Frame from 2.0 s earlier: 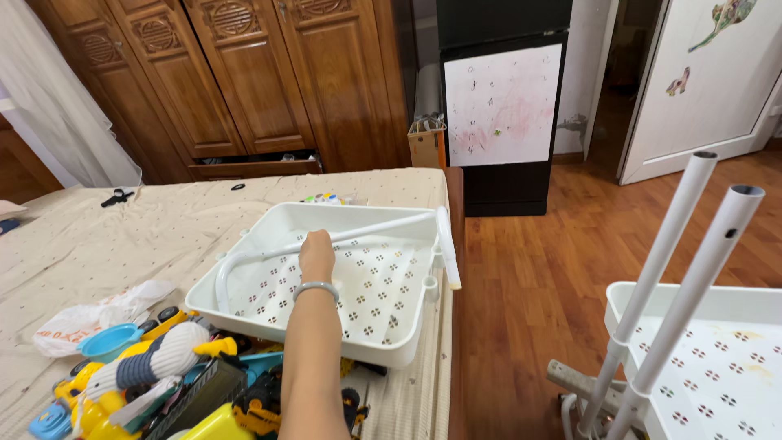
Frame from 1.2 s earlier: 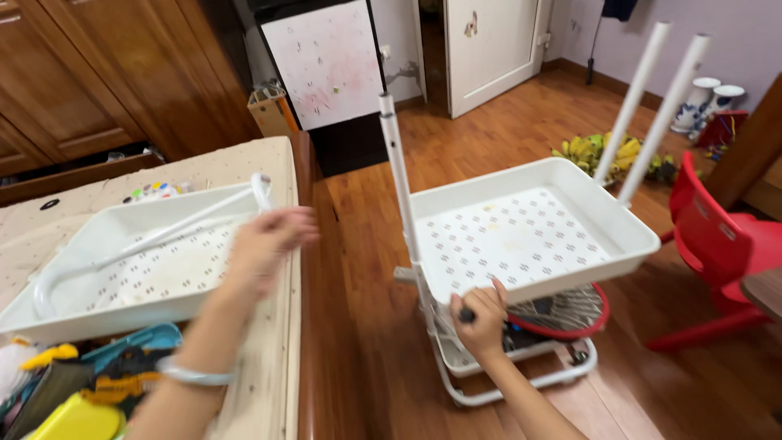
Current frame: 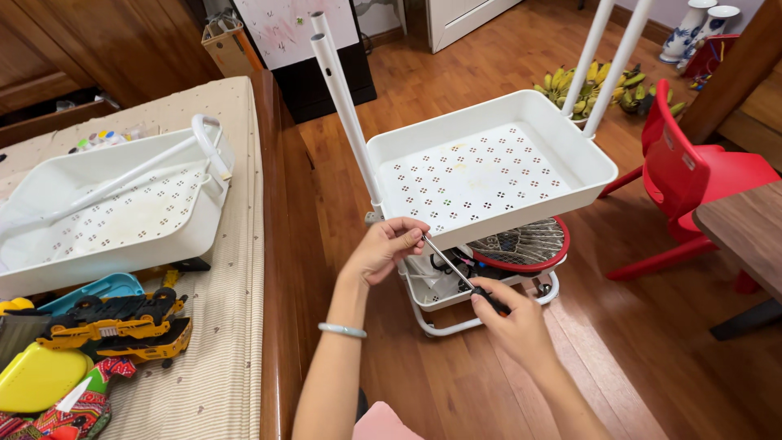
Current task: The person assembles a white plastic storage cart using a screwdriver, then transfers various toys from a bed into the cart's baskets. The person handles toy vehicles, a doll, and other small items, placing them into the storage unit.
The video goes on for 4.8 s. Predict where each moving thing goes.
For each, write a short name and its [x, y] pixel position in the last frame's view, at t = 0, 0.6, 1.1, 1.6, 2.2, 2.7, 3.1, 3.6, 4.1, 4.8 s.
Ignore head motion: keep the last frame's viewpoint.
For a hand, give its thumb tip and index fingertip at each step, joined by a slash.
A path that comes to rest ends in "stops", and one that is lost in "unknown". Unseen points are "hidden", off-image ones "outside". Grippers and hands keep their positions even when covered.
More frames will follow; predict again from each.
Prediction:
black and orange screwdriver: [475, 290] [466, 303] [453, 304] [446, 306] [445, 308] [444, 301] [441, 298] [439, 297] [433, 294] [440, 285]
small metal screw: [425, 236] [403, 246] [392, 232] [398, 231] [403, 238] [410, 231] [409, 230] [410, 231] [405, 228] hidden
left hand: [419, 232]/[425, 231] [403, 244]/[407, 238] [391, 226]/[402, 223] [378, 230]/[394, 231] [400, 241]/[408, 246] [418, 233]/[428, 230] [419, 230]/[430, 232] [420, 231]/[427, 236] [409, 227]/[413, 234] [410, 177]/[402, 179]
right hand: [475, 299]/[474, 284] [474, 300]/[457, 297] [465, 302]/[445, 300] [455, 306]/[438, 300] [448, 309]/[441, 301] [442, 304]/[441, 294] [439, 300]/[438, 291] [440, 299]/[436, 292] [437, 293]/[430, 288] [454, 280]/[440, 288]

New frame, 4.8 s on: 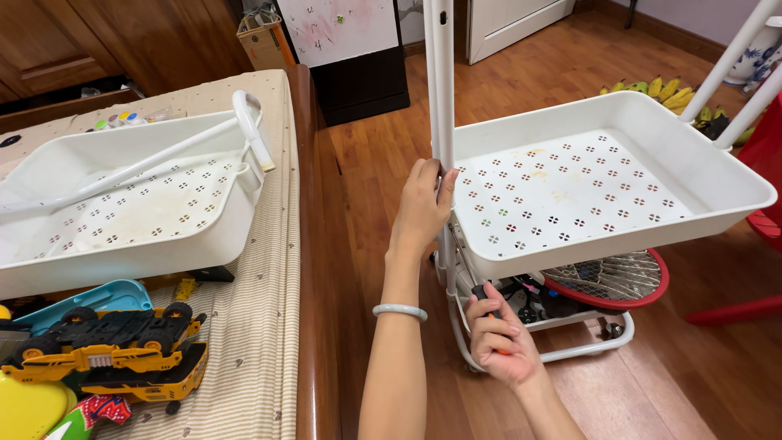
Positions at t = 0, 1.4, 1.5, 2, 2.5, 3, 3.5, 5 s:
white plastic storage cart: [572, 210] [570, 218] [568, 218] [569, 221] [556, 205] stops
black and orange screwdriver: [478, 291] [520, 327] [527, 338] [608, 279] [576, 345] [532, 321] [531, 323] [537, 315]
small metal screw: hidden [467, 255] [471, 254] [471, 254] [471, 254] [488, 253] [488, 251] hidden
left hand: [457, 172]/[445, 174] [451, 211]/[468, 217] [440, 215]/[463, 212] [432, 211]/[465, 230] [446, 212]/[480, 218] [448, 214]/[483, 211] [453, 215]/[485, 213] [493, 245]/[489, 213]
right hand: [492, 286]/[478, 295] [523, 343]/[528, 341] [532, 355]/[531, 353] [591, 274]/[573, 261] [566, 340]/[573, 332] [528, 335]/[538, 312] [527, 335]/[539, 314] [554, 307]/[554, 327]

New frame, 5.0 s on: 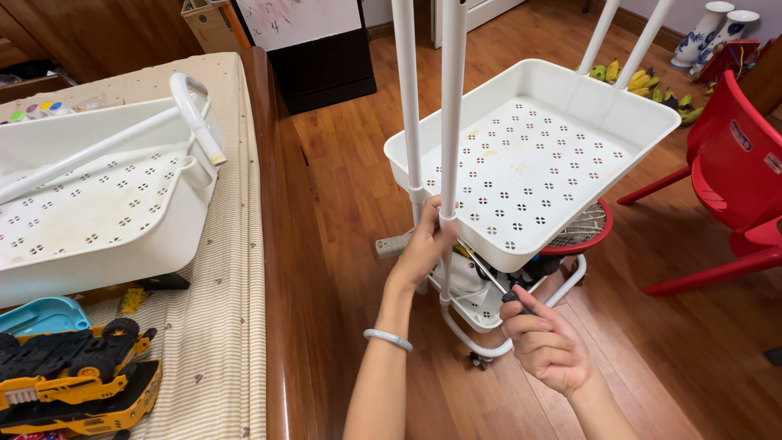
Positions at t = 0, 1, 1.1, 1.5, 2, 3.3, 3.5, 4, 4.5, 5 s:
left hand: [462, 230]/[458, 199] [479, 249]/[454, 200] [480, 249]/[455, 201] [478, 249]/[457, 199] [478, 248]/[457, 200] [478, 263]/[454, 198] [477, 262]/[454, 199] [482, 262]/[453, 195] [481, 250]/[453, 196] [477, 251]/[454, 198]
right hand: [523, 287]/[523, 306] [509, 322]/[516, 298] [511, 327]/[525, 302] [544, 289]/[533, 312] [530, 327]/[536, 299] [549, 284]/[531, 293] [535, 314]/[542, 289] [525, 303]/[519, 301] [518, 309]/[523, 305] [523, 283]/[517, 295]

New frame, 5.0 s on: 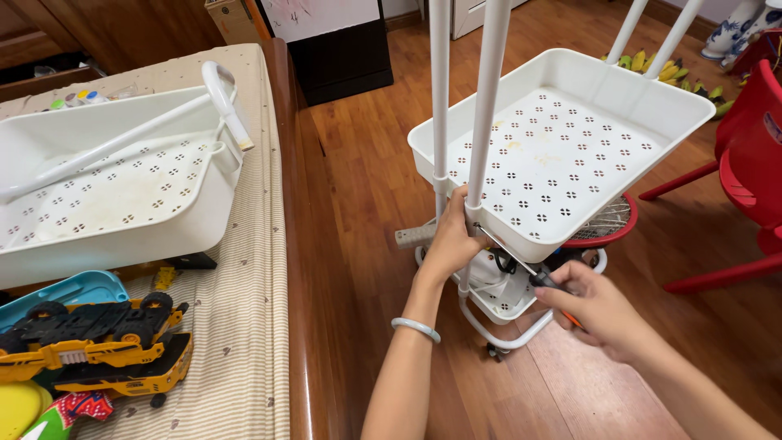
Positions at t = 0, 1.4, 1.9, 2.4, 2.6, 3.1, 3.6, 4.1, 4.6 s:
white plastic storage cart: [546, 178] [546, 180] [542, 182] [542, 180] [545, 181] [543, 182] [542, 182] [535, 176] [522, 170]
black and orange screwdriver: [539, 279] [536, 282] [532, 285] [533, 286] [538, 283] [535, 289] [528, 294] [615, 262] [567, 183]
left hand: [500, 244]/[479, 189] [499, 243]/[480, 192] [500, 245]/[477, 192] [502, 245]/[477, 192] [497, 243]/[479, 194] [504, 248]/[478, 196] [505, 249]/[477, 195] [484, 249]/[462, 185] [486, 196]/[495, 186]
right hand: [547, 278]/[539, 289] [538, 294]/[544, 298] [540, 289]/[542, 297] [544, 280]/[539, 298] [543, 290]/[545, 296] [540, 295]/[542, 296] [541, 290]/[521, 306] [608, 268]/[601, 268] [562, 191]/[558, 184]

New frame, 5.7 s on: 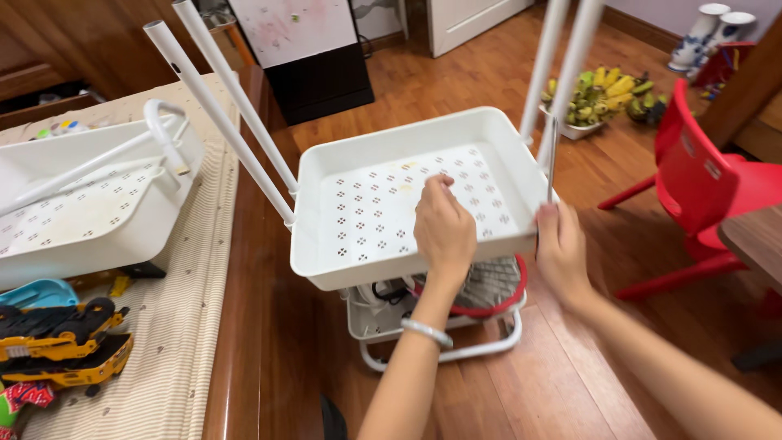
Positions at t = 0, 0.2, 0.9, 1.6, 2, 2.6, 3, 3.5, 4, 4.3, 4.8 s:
white plastic storage cart: [418, 226] [422, 236] [409, 222] [409, 222] [409, 222] [400, 232] [413, 232] [416, 231] [415, 235] [409, 231] [408, 233]
black and orange screwdriver: [547, 208] [553, 240] [582, 259] [611, 261] [599, 269] [571, 269] [567, 270] [562, 270] [555, 280] [564, 268] [569, 268]
small metal screw: hidden hidden [490, 191] [509, 204] [521, 206] [536, 206] stops
left hand: [448, 189]/[450, 184] [450, 199]/[447, 190] [483, 197]/[487, 183] [505, 199]/[514, 196] [517, 200]/[522, 197] [541, 133]/[516, 113] [561, 128]/[541, 127] stops
right hand: [548, 208]/[536, 219] [552, 240]/[535, 240] [580, 274]/[581, 260] [594, 272]/[614, 252] [589, 276]/[593, 273] [571, 276]/[561, 272] [567, 274]/[557, 271] [563, 276]/[553, 277] [561, 278]/[552, 289] [570, 265]/[564, 282] [575, 262]/[565, 273]

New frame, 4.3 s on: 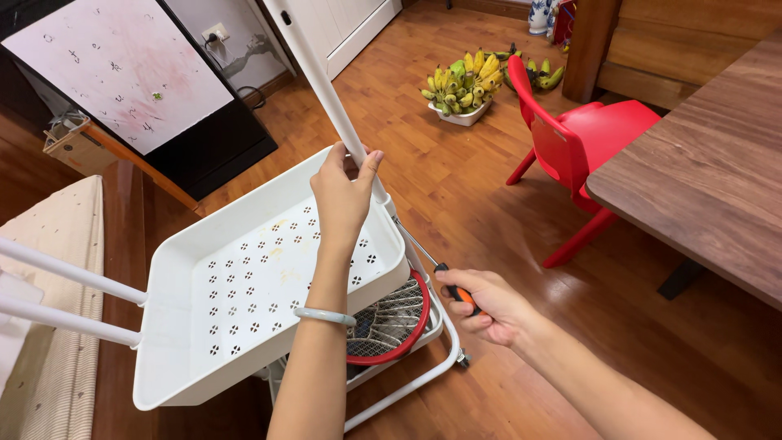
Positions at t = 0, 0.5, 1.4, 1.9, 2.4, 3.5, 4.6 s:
right hand: [445, 266]/[449, 283] [447, 263]/[445, 275] [451, 259]/[445, 275] [451, 259]/[444, 280] [446, 263]/[441, 274] [442, 265]/[437, 281] [437, 269]/[428, 295]

